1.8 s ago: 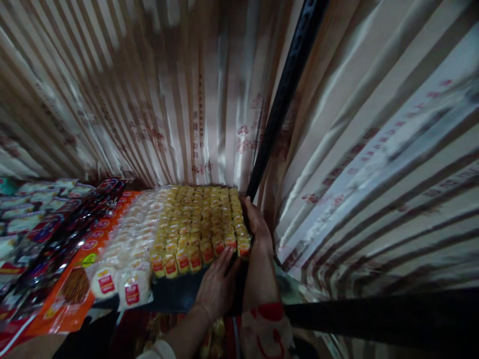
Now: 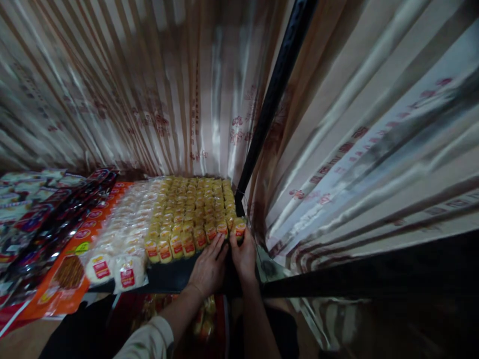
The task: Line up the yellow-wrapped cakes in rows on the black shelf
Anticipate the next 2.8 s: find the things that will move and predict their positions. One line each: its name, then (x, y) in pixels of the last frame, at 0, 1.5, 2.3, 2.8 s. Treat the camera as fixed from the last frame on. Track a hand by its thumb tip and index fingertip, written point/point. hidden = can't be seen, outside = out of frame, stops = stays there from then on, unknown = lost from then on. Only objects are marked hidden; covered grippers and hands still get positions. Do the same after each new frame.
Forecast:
left hand: (217, 263)/(228, 246) (225, 223)/(230, 209) (226, 198)/(225, 190) (237, 249)/(241, 238)

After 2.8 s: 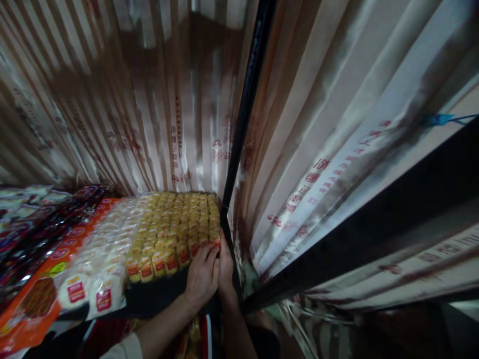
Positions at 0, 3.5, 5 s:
left hand: (216, 261)/(221, 251) (217, 272)/(227, 254) (212, 272)/(221, 254)
right hand: (221, 250)/(220, 232) (223, 205)/(215, 209) unknown

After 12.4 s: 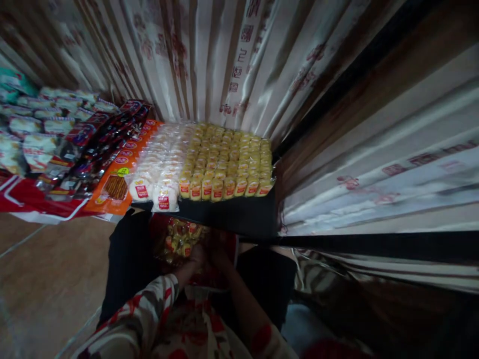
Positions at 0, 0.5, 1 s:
right hand: (209, 249)/(202, 245) (210, 250)/(206, 247) (215, 254)/(215, 243)

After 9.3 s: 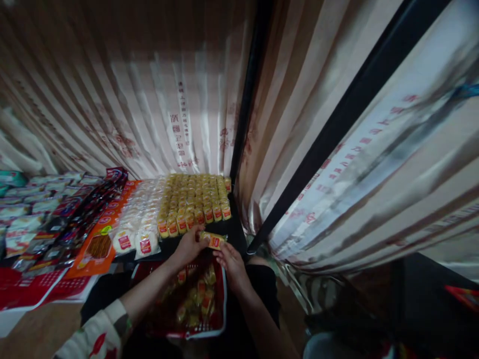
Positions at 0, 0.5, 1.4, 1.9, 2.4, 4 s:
yellow-wrapped cake with red label: (213, 241) (225, 201) hidden hidden hidden (228, 188)
left hand: (208, 238)/(206, 231) (222, 196)/(225, 188) unknown
right hand: (219, 242)/(218, 242) (228, 213)/(235, 199) (229, 202)/(228, 199) (228, 202)/(228, 199) (229, 208)/(233, 202) (185, 300)/(182, 296)

